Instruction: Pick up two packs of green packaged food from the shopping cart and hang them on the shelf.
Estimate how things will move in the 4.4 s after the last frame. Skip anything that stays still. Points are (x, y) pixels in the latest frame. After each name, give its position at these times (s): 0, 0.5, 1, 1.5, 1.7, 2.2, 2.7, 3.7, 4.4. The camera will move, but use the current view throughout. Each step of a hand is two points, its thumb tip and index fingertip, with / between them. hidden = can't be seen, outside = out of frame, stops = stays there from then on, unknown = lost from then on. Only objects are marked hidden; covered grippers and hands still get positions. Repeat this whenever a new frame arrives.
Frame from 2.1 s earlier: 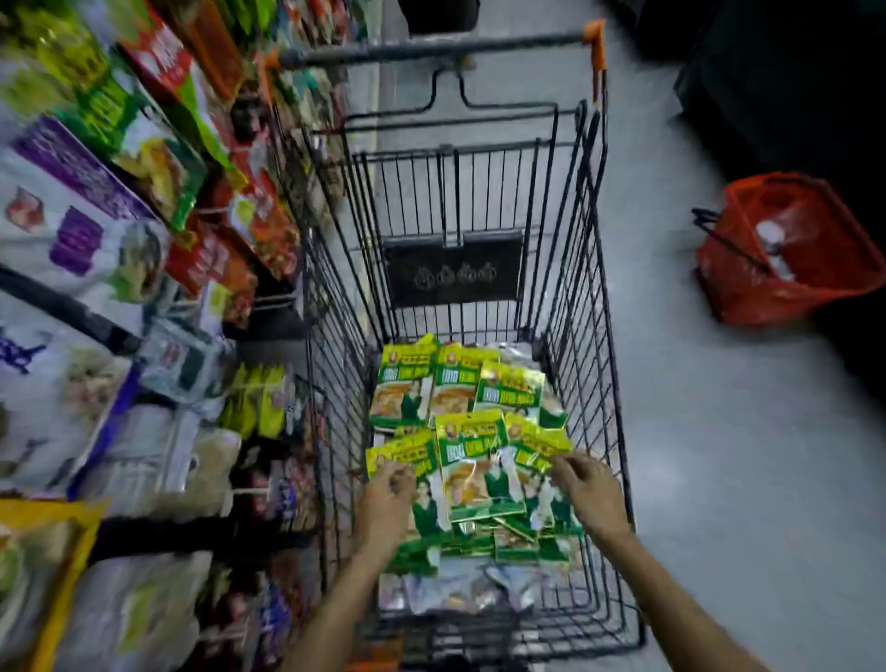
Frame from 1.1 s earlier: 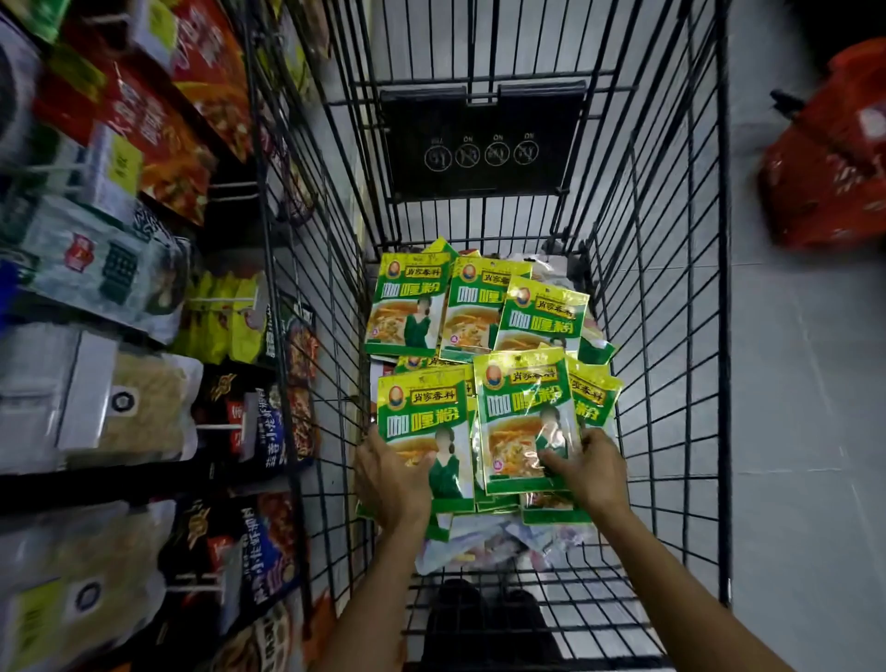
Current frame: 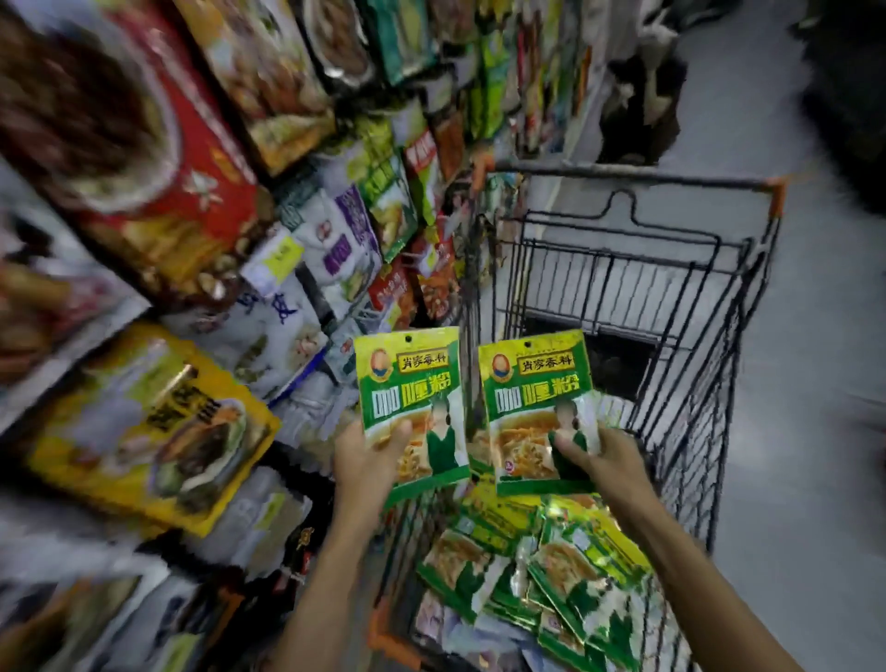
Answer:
green and yellow curry powder packet: (540, 412) (26, 267) hidden hidden hidden hidden hidden hidden hidden
right hand: (555, 437)/(559, 442) (73, 348)/(175, 353) unknown

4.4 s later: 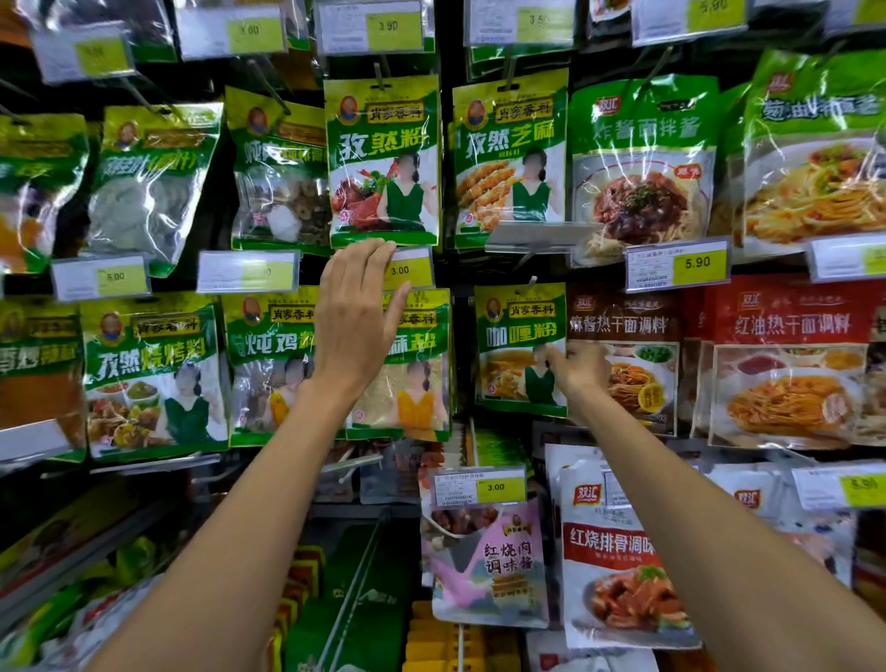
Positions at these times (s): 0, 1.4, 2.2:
left hand: (405, 279)/(385, 246) outside outside

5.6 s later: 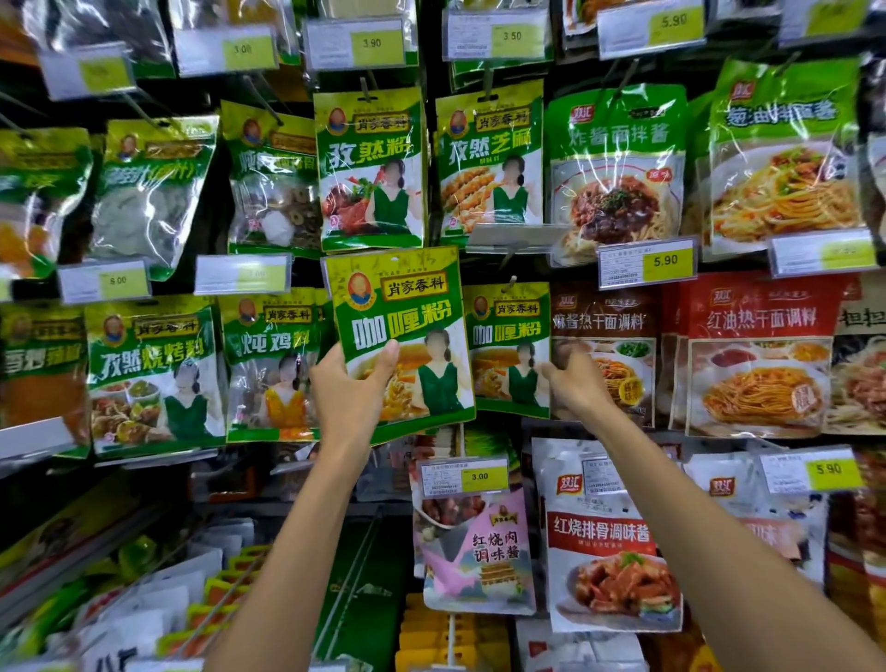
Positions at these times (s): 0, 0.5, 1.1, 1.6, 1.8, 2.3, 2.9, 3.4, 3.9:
green and yellow curry powder packet: (400, 341) (500, 364) (522, 351) (510, 350) (508, 349) stops
left hand: (396, 339)/(386, 339) (492, 356)/(482, 361) (400, 270)/(382, 244) (402, 269)/(385, 242) (403, 269)/(386, 242) (417, 283)/(409, 253) outside outside outside
right hand: (541, 360)/(545, 361) (525, 333)/(518, 340) (541, 324)/(538, 341) (529, 325)/(526, 337) (526, 324)/(529, 339) (562, 339)/(567, 334) outside unknown

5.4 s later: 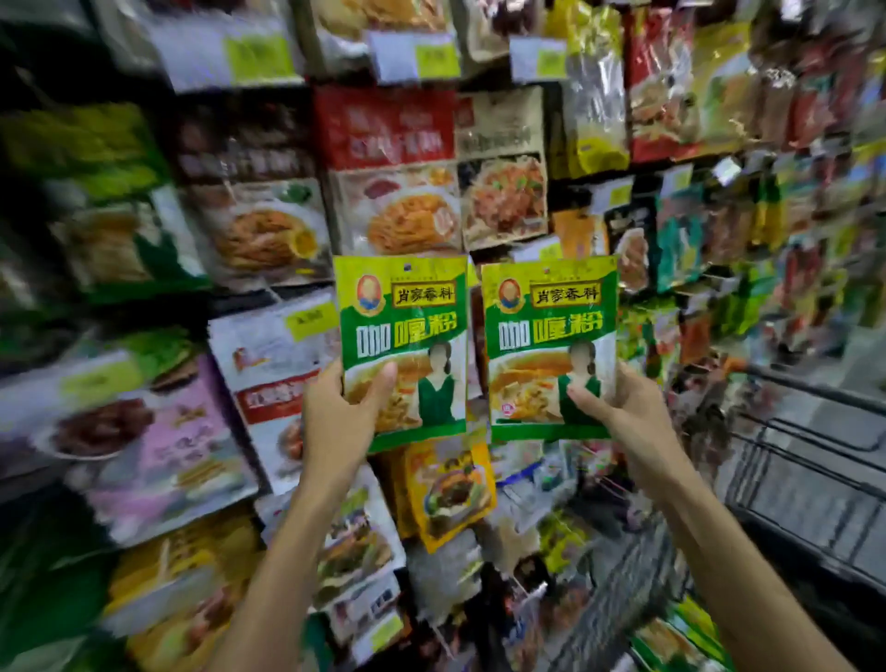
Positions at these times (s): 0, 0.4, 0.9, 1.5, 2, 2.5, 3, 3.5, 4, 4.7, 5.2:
green and yellow curry powder packet: (550, 348) (243, 243) (100, 196) (122, 206) (81, 189) hidden hidden hidden hidden hidden hidden
green and yellow curry powder packet: (403, 349) outside outside outside outside (19, 195) (43, 186) (53, 198) (36, 185) (57, 191) (86, 198)
left hand: (394, 360)/(385, 346) outside outside outside outside outside outside outside outside outside outside
right hand: (566, 383)/(577, 383) (269, 286)/(272, 266) (128, 230)/(136, 223) (140, 230)/(162, 217) (119, 172)/(117, 171) (113, 191)/(104, 192) (130, 182)/(124, 191) (130, 196)/(132, 199) (116, 182)/(147, 201) (129, 193)/(143, 202) (144, 195)/(178, 204)

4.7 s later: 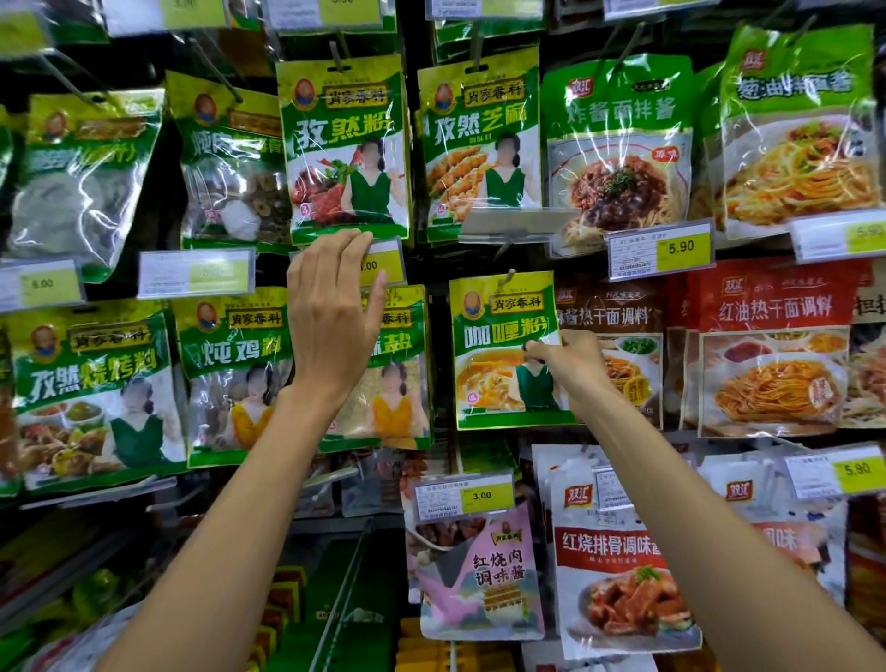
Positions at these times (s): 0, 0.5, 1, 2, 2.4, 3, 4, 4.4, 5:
green and yellow curry powder packet: hidden hidden hidden hidden hidden hidden hidden outside (837, 564)
green and yellow curry powder packet: hidden hidden hidden outside outside outside outside outside (597, 516)
left hand: (377, 264)/(358, 234) (378, 268)/(358, 235) (486, 376)/(480, 358) outside outside outside outside outside (599, 526)/(578, 507)
right hand: (527, 343)/(532, 349) (520, 339)/(536, 345) (657, 410)/(648, 410) unknown

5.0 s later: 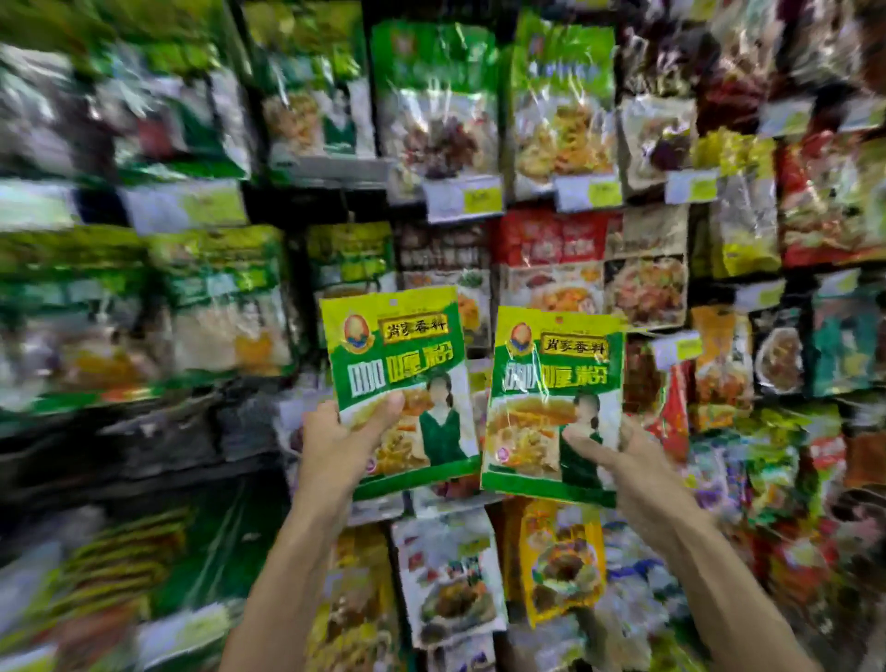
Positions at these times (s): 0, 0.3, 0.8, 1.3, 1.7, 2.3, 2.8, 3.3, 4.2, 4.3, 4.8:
green and yellow curry powder packet: (554, 405) (393, 326) (355, 283) (366, 287) (361, 285) hidden hidden hidden hidden hidden hidden
green and yellow curry powder packet: (401, 389) (205, 309) (163, 292) (179, 272) (211, 263) (314, 287) (362, 295) (358, 286) (352, 281) (352, 281) hidden
left hand: (401, 395)/(394, 389) (211, 310)/(197, 293) (166, 292)/(146, 286) (187, 272)/(168, 268) (218, 267)/(206, 259) (319, 299)/(310, 298) (225, 209)/(203, 179) (229, 212)/(200, 177) (338, 286)/(339, 272) (418, 344)/(423, 341) outside
right hand: (561, 433)/(562, 425) (406, 335)/(408, 345) (365, 275)/(365, 287) (374, 278)/(378, 285) (367, 274)/(393, 288) (363, 252)/(351, 271) (389, 269)/(393, 302) (381, 261)/(382, 282) (460, 297)/(447, 307) (517, 340)/(498, 352) outside

